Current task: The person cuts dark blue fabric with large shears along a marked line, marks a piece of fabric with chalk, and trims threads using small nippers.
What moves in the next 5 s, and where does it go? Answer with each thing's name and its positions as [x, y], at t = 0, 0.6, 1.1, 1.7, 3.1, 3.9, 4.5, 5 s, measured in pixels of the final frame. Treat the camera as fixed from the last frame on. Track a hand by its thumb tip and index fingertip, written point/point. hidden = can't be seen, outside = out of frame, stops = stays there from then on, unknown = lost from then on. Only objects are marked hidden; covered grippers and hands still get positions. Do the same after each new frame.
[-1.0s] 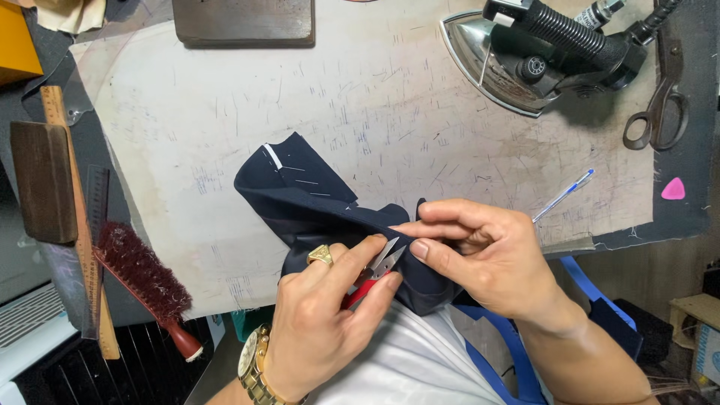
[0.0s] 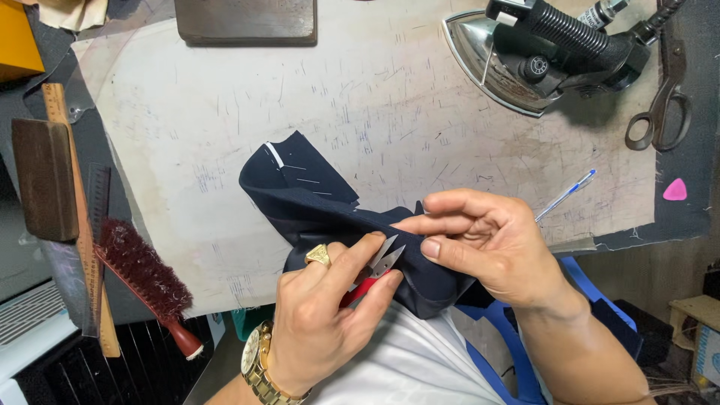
red-handled thread nippers: [374, 271] [373, 271] [373, 268] [369, 264] [367, 264] [321, 234] [285, 237] [149, 194]
dark blue lined garment piece: [347, 225] [346, 225] [346, 225] [345, 223] [344, 224] [363, 233] [357, 234] [365, 238]
left hand: [396, 270]/[378, 234] [395, 269]/[379, 233] [394, 266]/[377, 233] [391, 264]/[375, 229] [386, 260]/[373, 231] [348, 238]/[322, 257] [325, 228]/[322, 204] [303, 197]/[283, 137]
right hand: [429, 249]/[424, 210] [430, 250]/[425, 212] [423, 253]/[422, 219] [432, 246]/[424, 200] [428, 251]/[419, 218] [423, 233]/[409, 211] [414, 235]/[411, 206] [413, 222]/[393, 200]

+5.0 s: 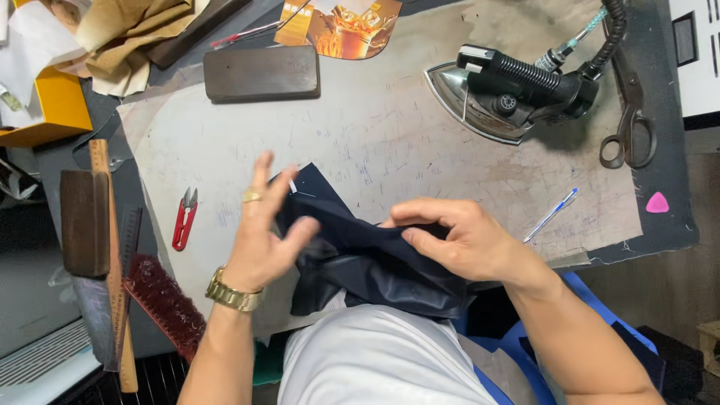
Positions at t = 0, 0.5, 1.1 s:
dark blue lined garment piece: [366, 250] [285, 270] [266, 242]
left hand: [311, 220]/[293, 169] [165, 220]/[167, 210] [349, 256]/[347, 252]
right hand: [406, 234]/[387, 215] [404, 197]/[403, 182] [428, 234]/[435, 208]

